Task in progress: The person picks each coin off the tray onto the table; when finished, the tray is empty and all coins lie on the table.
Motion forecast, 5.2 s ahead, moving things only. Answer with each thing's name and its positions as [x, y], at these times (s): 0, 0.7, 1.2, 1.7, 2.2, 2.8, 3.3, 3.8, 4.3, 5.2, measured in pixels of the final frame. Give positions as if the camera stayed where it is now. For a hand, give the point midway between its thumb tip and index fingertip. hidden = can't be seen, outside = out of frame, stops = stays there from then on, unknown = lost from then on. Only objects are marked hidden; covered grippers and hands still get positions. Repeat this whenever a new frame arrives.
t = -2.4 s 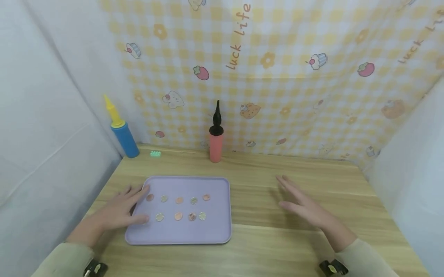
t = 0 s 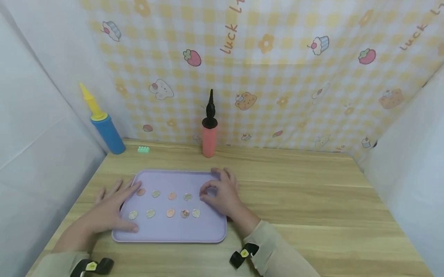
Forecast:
copper coin: [203, 194] [203, 192] [213, 187] [234, 185] [236, 187] stops
silver coin: [196, 213] [196, 213] [196, 213] [196, 213] [196, 213] [196, 213] [196, 213] [196, 213] [196, 213] [201, 220]
right hand: [198, 196] [196, 194] [207, 187] [228, 187] [231, 189] [232, 189] [232, 189] [219, 193] [193, 218] [199, 224]

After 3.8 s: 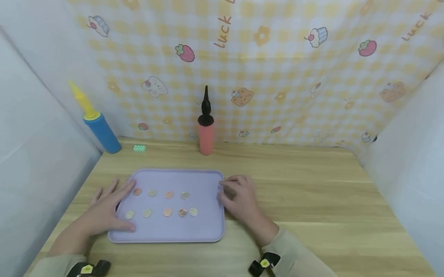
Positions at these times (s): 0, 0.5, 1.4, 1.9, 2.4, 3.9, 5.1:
silver coin: [194, 212] [194, 212] [199, 219] [196, 221] [194, 222] [199, 215] [236, 207]
right hand: [217, 191] [190, 218] [196, 222] [192, 223] [188, 227] [193, 220] [231, 212]

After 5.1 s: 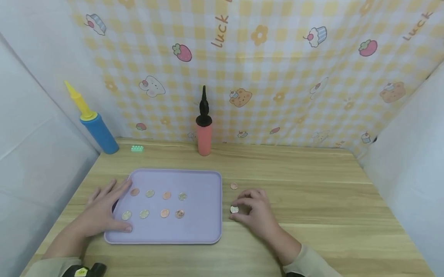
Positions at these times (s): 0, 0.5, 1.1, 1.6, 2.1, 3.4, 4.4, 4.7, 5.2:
copper coin: [180, 214] [180, 214] [180, 214] [180, 214] [180, 214] [182, 215] [182, 213] [182, 213] [189, 206]
right hand: [229, 214] [228, 214] [229, 214] [222, 206] [191, 212] [177, 219] [175, 217] [175, 217] [183, 209]

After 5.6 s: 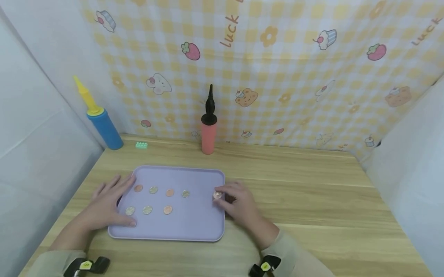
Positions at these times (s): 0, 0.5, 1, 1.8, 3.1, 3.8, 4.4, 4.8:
copper coin: [217, 195] [247, 185] [252, 185] [254, 185] hidden [254, 185] stops
right hand: [212, 197] [241, 187] [249, 187] [250, 186] [239, 183] [202, 184] [182, 195] [182, 199]

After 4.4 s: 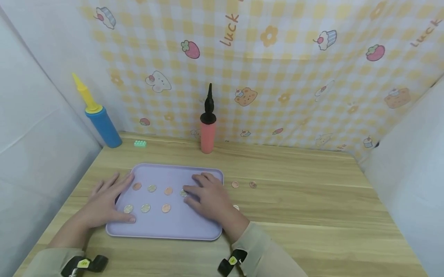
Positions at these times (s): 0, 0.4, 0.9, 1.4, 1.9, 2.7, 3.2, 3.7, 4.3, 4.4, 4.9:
silver coin: [183, 192] [185, 196] [190, 198] [188, 200] [191, 193] [193, 193] [198, 195] [212, 197] [238, 199] [242, 199] [253, 205]
right hand: [180, 195] [181, 199] [186, 200] [184, 203] [184, 196] [185, 196] [190, 197] [205, 199] [231, 202] [235, 202] [247, 210]

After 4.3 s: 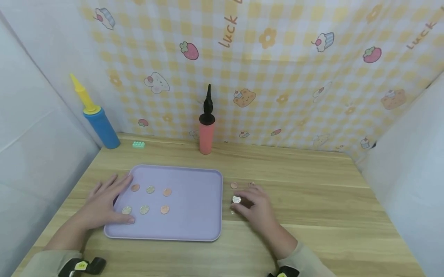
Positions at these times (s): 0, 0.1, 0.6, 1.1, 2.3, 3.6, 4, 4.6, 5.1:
silver coin: [237, 199] [241, 200] [251, 206] [253, 208] stops
right hand: [230, 202] [234, 203] [245, 210] [246, 213] [248, 212] [207, 210] [181, 216] [159, 214] [157, 213]

